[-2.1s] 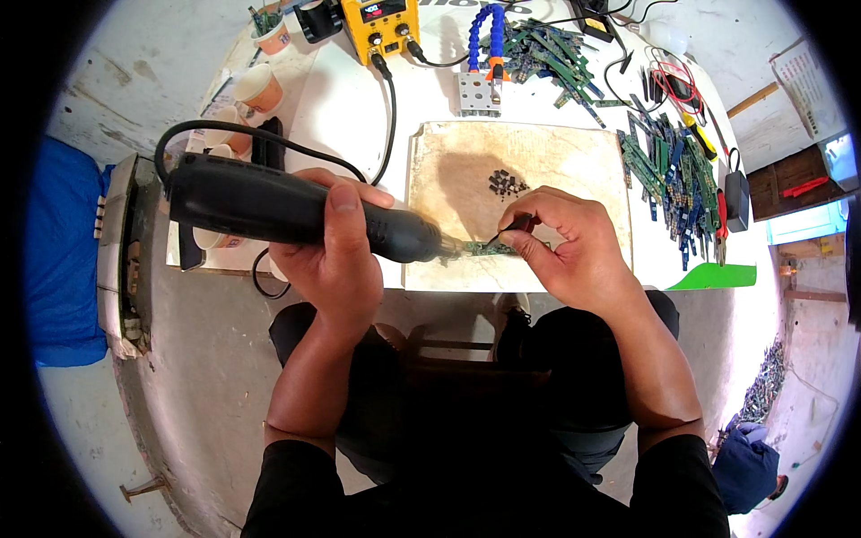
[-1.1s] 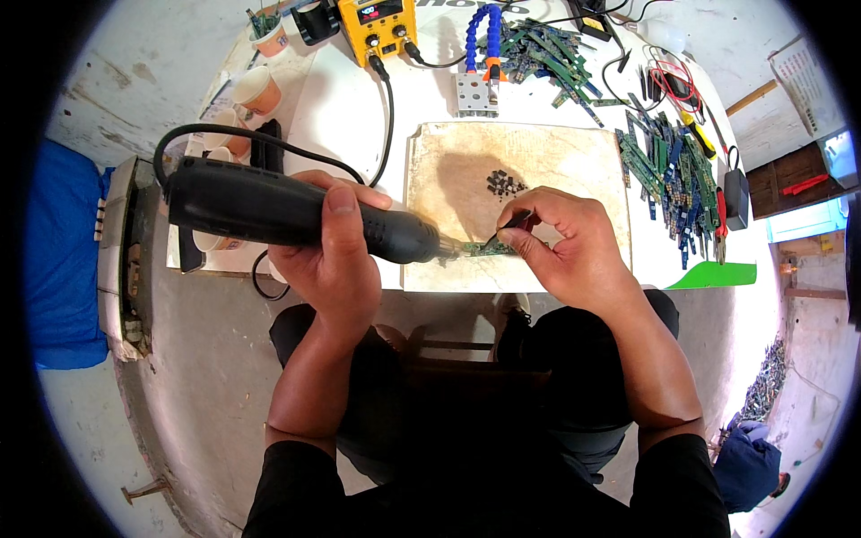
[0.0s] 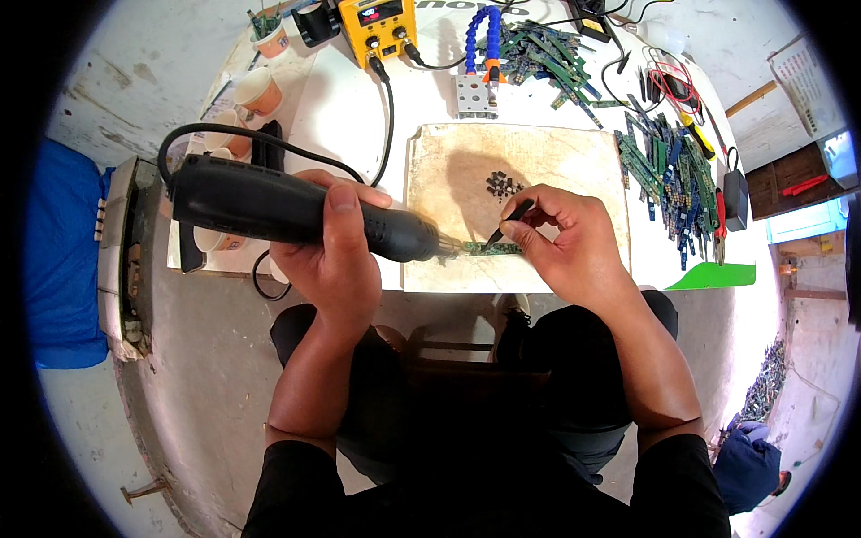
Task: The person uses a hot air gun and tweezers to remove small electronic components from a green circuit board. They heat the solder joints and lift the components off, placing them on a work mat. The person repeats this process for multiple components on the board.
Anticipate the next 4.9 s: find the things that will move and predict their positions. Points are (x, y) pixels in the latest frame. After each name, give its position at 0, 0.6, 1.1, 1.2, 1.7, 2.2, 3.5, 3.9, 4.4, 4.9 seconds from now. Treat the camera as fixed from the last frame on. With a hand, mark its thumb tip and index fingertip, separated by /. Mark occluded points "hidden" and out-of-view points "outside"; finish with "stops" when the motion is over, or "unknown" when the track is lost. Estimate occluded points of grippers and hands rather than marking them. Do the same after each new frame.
black tweezers: (509, 223) (511, 220) (510, 224) (510, 228) (508, 231) (507, 231) (538, 190) (512, 233) stops
right hand: (512, 228)/(514, 220) (513, 225)/(512, 210) (513, 226)/(515, 216) (513, 232)/(515, 224) (509, 239)/(512, 231) (511, 240)/(512, 229) (540, 199)/(542, 185) (517, 242)/(513, 232) stops

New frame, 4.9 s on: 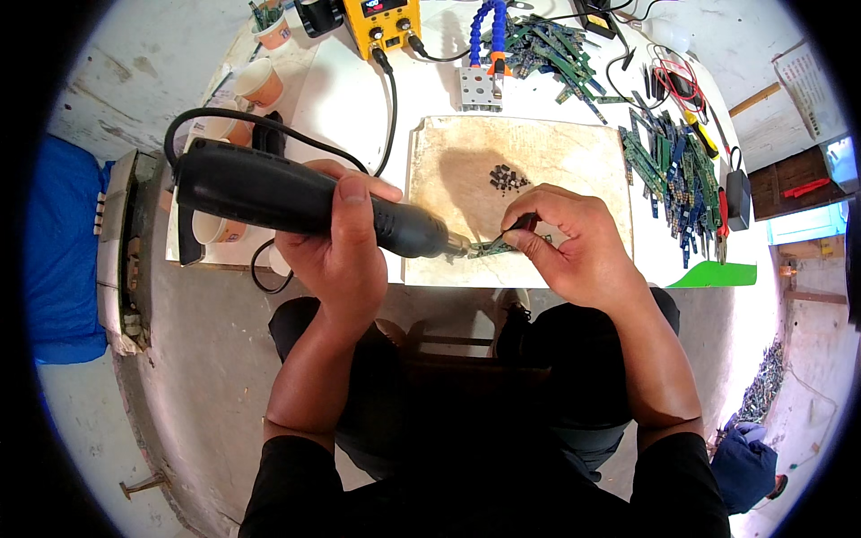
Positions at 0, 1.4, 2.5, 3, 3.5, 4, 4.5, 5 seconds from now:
black tweezers: (514, 227) (521, 228) (536, 188) (516, 221) (515, 222) (516, 220) (543, 198) (533, 227)
right hand: (518, 238)/(516, 225) (524, 238)/(524, 227) (538, 198)/(539, 184) (520, 230)/(522, 219) (519, 230)/(518, 220) (521, 225)/(521, 212) (544, 205)/(546, 196) (533, 236)/(535, 228)

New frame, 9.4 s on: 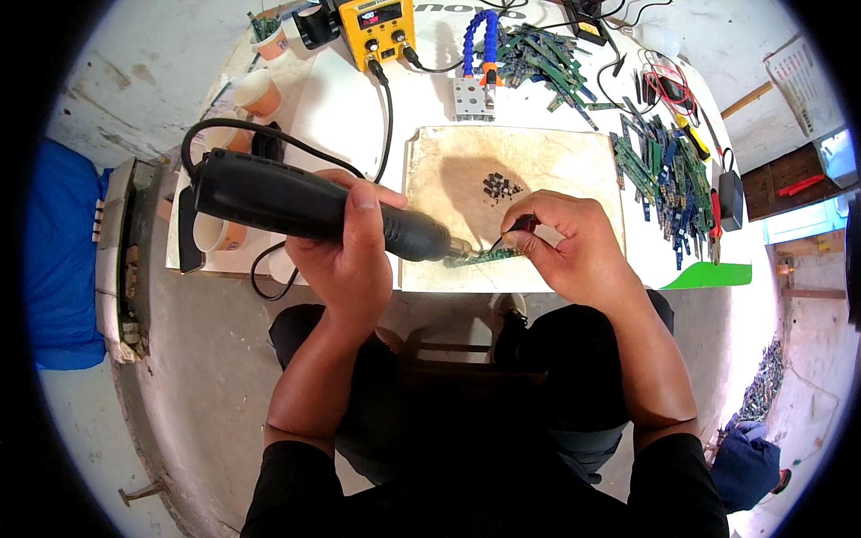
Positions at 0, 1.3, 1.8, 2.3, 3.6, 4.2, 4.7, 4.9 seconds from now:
black hot air gun: (320, 208) (303, 208) (307, 207) (309, 206) (307, 207) (314, 209) (309, 212) (305, 210)
left hand: (361, 185)/(367, 183) (339, 184)/(344, 184) (352, 186)/(357, 186) (353, 187)/(356, 189) (346, 184)/(350, 185) stops

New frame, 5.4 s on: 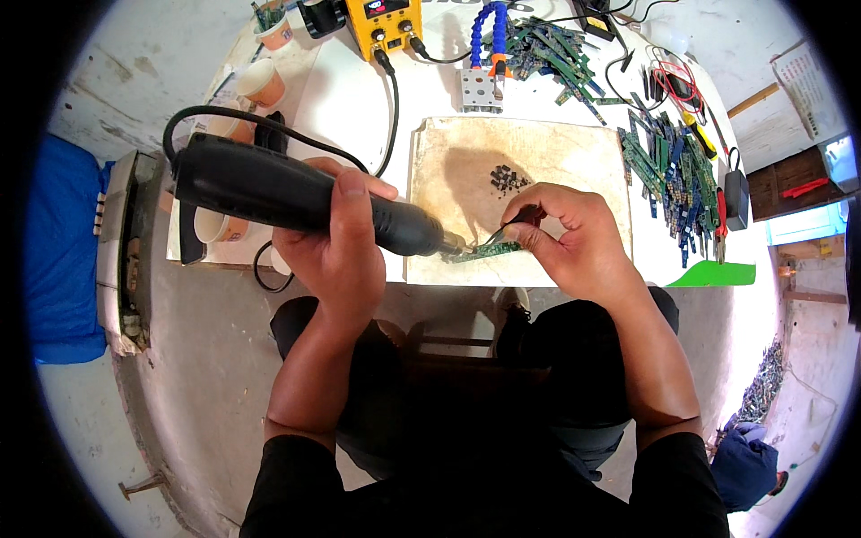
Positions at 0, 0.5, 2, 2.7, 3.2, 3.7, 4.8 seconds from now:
black hot air gun: (308, 198) (312, 198) (337, 205) (340, 205) stops
black tweezers: (511, 222) (527, 178) (543, 219) stops
left hand: (351, 174)/(357, 177) (351, 172)/(354, 176) (380, 182)/(379, 173) (384, 183)/(388, 182) (387, 183)/(389, 181) stops
right hand: (515, 232)/(515, 222) (527, 187)/(528, 175) (546, 226)/(550, 217) stops

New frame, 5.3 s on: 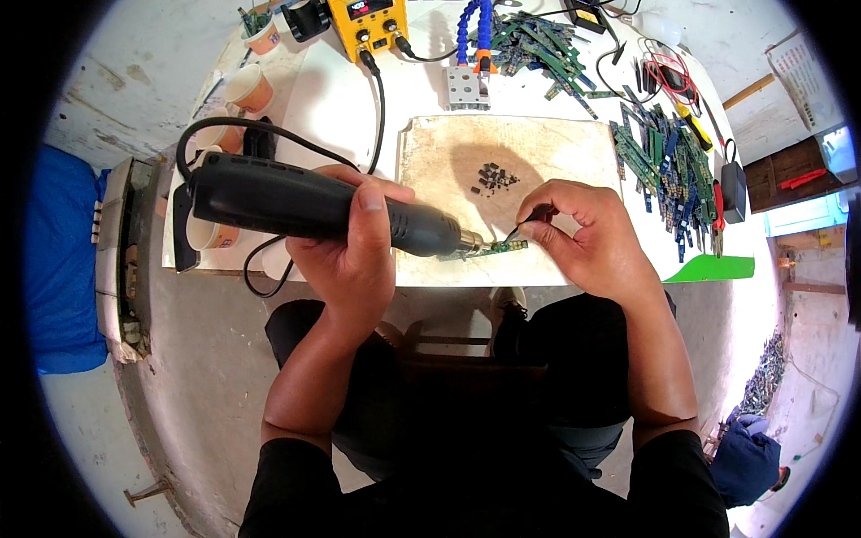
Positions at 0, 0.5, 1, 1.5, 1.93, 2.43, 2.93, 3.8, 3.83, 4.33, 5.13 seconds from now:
black tweezers: (527, 219) (529, 219) (542, 186) (541, 181) (551, 186) (553, 215) (541, 216) (531, 231) stops
left hand: (371, 187)/(375, 185) (371, 187)/(378, 184) (367, 183)/(372, 182) (366, 182)/(368, 176) (366, 182)/(371, 182) (372, 185)/(378, 184) (360, 181)/(360, 172) (373, 186)/(368, 176) (373, 186)/(368, 175) (374, 184)/(375, 182) (376, 183)/(377, 180)
right hand: (532, 229)/(532, 216) (532, 228)/(532, 215) (544, 191)/(546, 180) (544, 188)/(546, 177) (552, 192)/(554, 183) (553, 216)/(558, 212) (543, 220)/(545, 214) (532, 239)/(537, 230) stops

